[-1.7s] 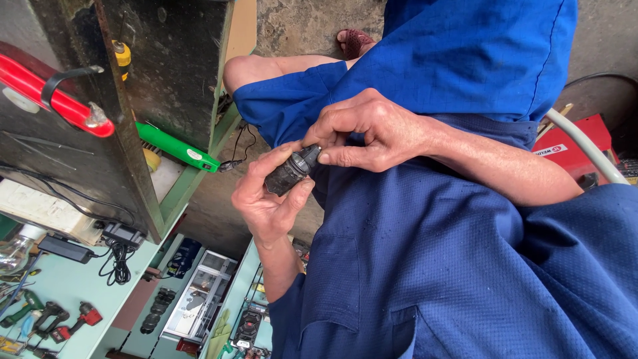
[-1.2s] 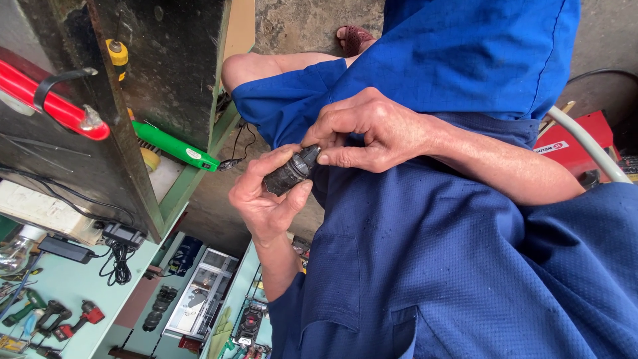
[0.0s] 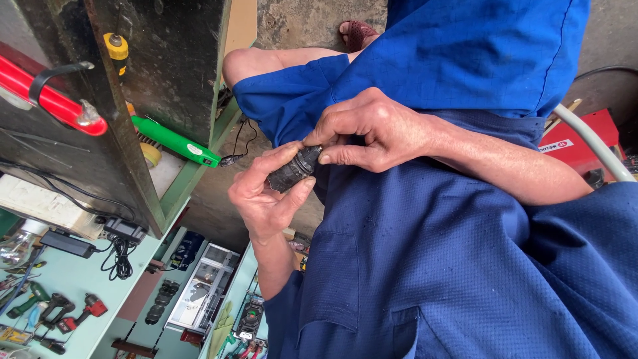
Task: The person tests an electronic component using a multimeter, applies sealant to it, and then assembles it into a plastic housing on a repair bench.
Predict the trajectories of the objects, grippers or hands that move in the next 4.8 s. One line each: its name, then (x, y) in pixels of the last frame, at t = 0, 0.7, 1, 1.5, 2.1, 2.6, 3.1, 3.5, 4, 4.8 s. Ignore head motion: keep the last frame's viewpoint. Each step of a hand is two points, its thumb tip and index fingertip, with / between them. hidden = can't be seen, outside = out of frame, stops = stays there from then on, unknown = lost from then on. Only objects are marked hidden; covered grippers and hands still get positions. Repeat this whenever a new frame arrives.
black cylindrical plastic housing: (288, 174) (285, 178) (163, 220) outside outside hidden hidden hidden hidden hidden
small black cylindrical component: (312, 155) (315, 158) (354, 146) (345, 152) (318, 156) (277, 195) (267, 212) (265, 214) (280, 225) (268, 210)
left hand: (312, 180)/(292, 151) (311, 185)/(291, 155) (168, 235)/(157, 203) outside outside (286, 203)/(262, 177) (270, 222)/(258, 201) (262, 225)/(267, 200) (283, 226)/(282, 200) (276, 216)/(265, 194)
right hand: (317, 157)/(311, 148) (321, 158)/(310, 153) (367, 142)/(342, 133) (358, 153)/(331, 142) (331, 160)/(315, 152) (283, 205)/(265, 188) (280, 213)/(265, 201) (275, 218)/(260, 204) (283, 240)/(263, 222) (264, 220)/(256, 210)

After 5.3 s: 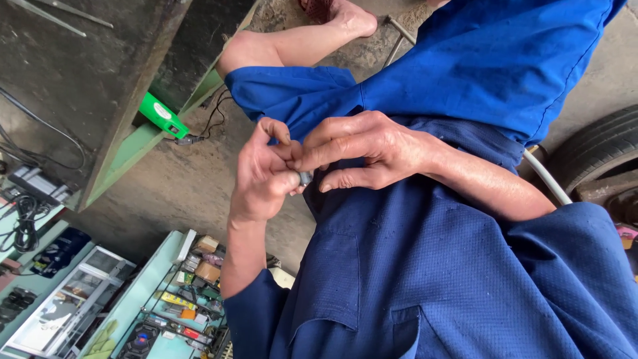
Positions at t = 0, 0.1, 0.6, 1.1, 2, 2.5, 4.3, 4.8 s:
small black cylindrical component: (304, 177) (304, 178) (305, 163) (325, 141) (319, 140) (315, 141) (172, 194) (124, 208)
left hand: (298, 177)/(285, 144) (297, 171)/(285, 142) (290, 158)/(292, 151) (328, 149)/(310, 133) (324, 134)/(316, 126) (319, 135)/(311, 128) (175, 192)/(166, 187) (128, 206)/(115, 199)
right hand: (314, 185)/(294, 168) (312, 179)/(293, 172) (307, 167)/(298, 156) (333, 144)/(316, 132) (327, 132)/(310, 126) (320, 132)/(304, 127) unknown

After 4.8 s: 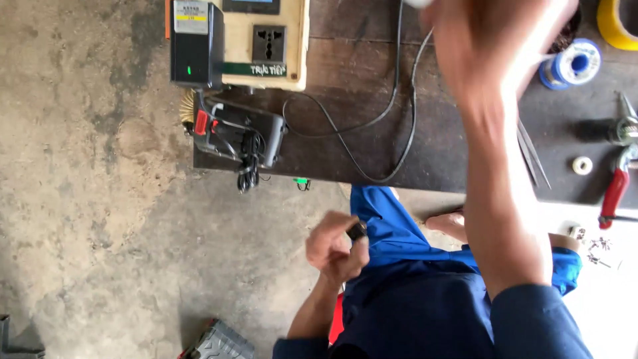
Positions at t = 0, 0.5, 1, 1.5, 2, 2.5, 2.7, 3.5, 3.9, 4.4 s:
small black cylindrical component: (356, 231) (452, 108) (450, 100) (458, 104) (447, 110) (495, 181) (504, 223) (463, 245) (499, 254) (528, 280)
white glue bottle with thin nozzle: (419, 3) (481, 165) (492, 169) (477, 154) (462, 174) (490, 230) (511, 259) (541, 288) (545, 292) (573, 321)
white conical bottle cap: hidden (462, 150) (481, 149) (599, 127) (505, 126) (504, 138) stops
left hand: (368, 234)/(359, 220) (463, 113)/(453, 100) (453, 102)/(445, 98) (472, 108)/(465, 107) (455, 116)/(457, 110) (503, 185)/(504, 175) (517, 229)/(516, 210) (459, 248)/(467, 235) (468, 252)/(476, 241) (511, 283)/(503, 268)
right hand: (430, 62)/(429, 54) (479, 160)/(480, 154) (479, 157)/(487, 150) (590, 131)/(586, 125) (504, 131)/(524, 113) (470, 243)/(499, 196) (497, 279)/(495, 233) (505, 271)/(534, 256) (527, 270)/(532, 267) (568, 307)/(548, 291)

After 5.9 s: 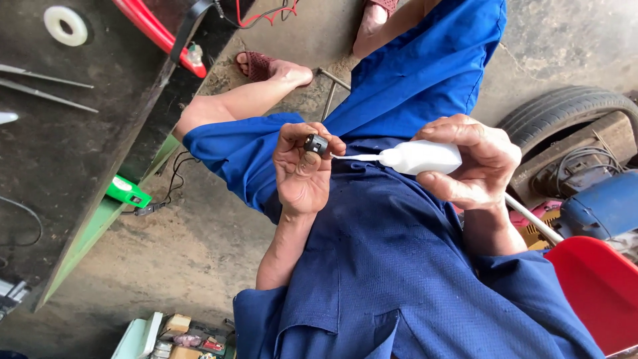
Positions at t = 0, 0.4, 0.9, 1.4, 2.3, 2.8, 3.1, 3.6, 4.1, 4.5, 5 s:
small black cylindrical component: (316, 145) (337, 141) (350, 136) (352, 135) (353, 138) (348, 136) (344, 138) (347, 142) (349, 145) (339, 143) (340, 148)
white glue bottle with thin nozzle: (423, 158) (429, 159) (434, 160) (438, 160) (439, 162) (439, 164) (438, 165) (438, 166) (434, 163) (438, 167) (426, 163)
left hand: (315, 154)/(312, 133) (334, 151)/(336, 130) (345, 146)/(349, 126) (350, 149)/(351, 125) (351, 150)/(349, 125) (348, 150)/(346, 124) (345, 151)/(341, 124) (350, 157)/(343, 127) (350, 160)/(341, 130) (342, 157)/(334, 129) (345, 161)/(336, 135)
right hand: (421, 179)/(428, 135) (420, 178)/(436, 138) (425, 177)/(442, 141) (429, 177)/(446, 139) (429, 180)/(448, 141) (429, 181)/(448, 143) (429, 183)/(448, 142) (428, 184)/(444, 145) (426, 182)/(440, 143) (429, 184)/(442, 145) (420, 180)/(433, 144)

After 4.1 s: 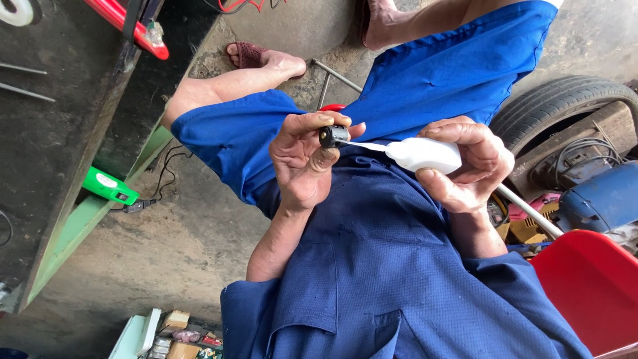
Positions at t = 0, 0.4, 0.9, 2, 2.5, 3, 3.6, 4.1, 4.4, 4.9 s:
small black cylindrical component: (334, 137) (324, 135) (324, 140) (320, 139) (321, 140) (320, 146) (325, 149) (317, 146) (324, 150) (314, 143)
white glue bottle with thin nozzle: (426, 156) (430, 159) (417, 156) (413, 156) (412, 155) (418, 151) (402, 150) stops
left hand: (335, 152)/(326, 121) (327, 149)/(318, 120) (330, 154)/(321, 126) (323, 153)/(314, 126) (323, 154)/(315, 128) (321, 161)/(318, 130) (328, 163)/(324, 138) (323, 160)/(319, 136) (328, 165)/(324, 138) (313, 157)/(317, 129)
right hand: (417, 175)/(432, 134) (420, 178)/(433, 136) (411, 173)/(424, 135) (408, 173)/(418, 135) (407, 172)/(418, 135) (426, 166)/(416, 126) (417, 158)/(396, 135) stops

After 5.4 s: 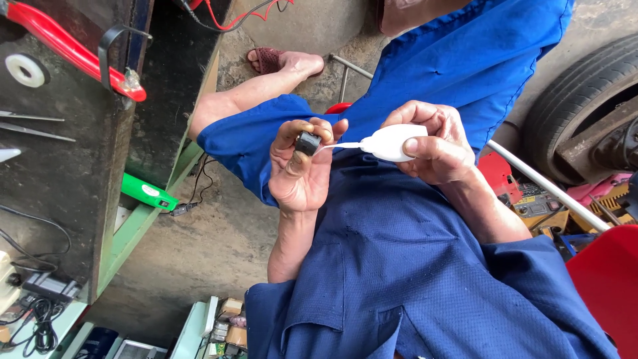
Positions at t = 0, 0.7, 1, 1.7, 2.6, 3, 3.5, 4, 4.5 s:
small black cylindrical component: (307, 144) (312, 142) (312, 147) (297, 135) (303, 143) stops
white glue bottle with thin nozzle: (395, 143) (400, 138) (390, 138) (427, 131) (394, 152) stops
left hand: (305, 155)/(309, 127) (315, 153)/(310, 128) (319, 158)/(312, 133) (305, 135)/(294, 126) (303, 139)/(301, 131) (305, 143)/(301, 131) stops
right hand: (408, 148)/(385, 129) (413, 144)/(389, 126) (404, 143)/(381, 128) (434, 148)/(420, 109) (387, 165)/(396, 135) (389, 163)/(397, 132) (391, 163)/(397, 134) (389, 162)/(395, 133) (386, 160)/(395, 134)

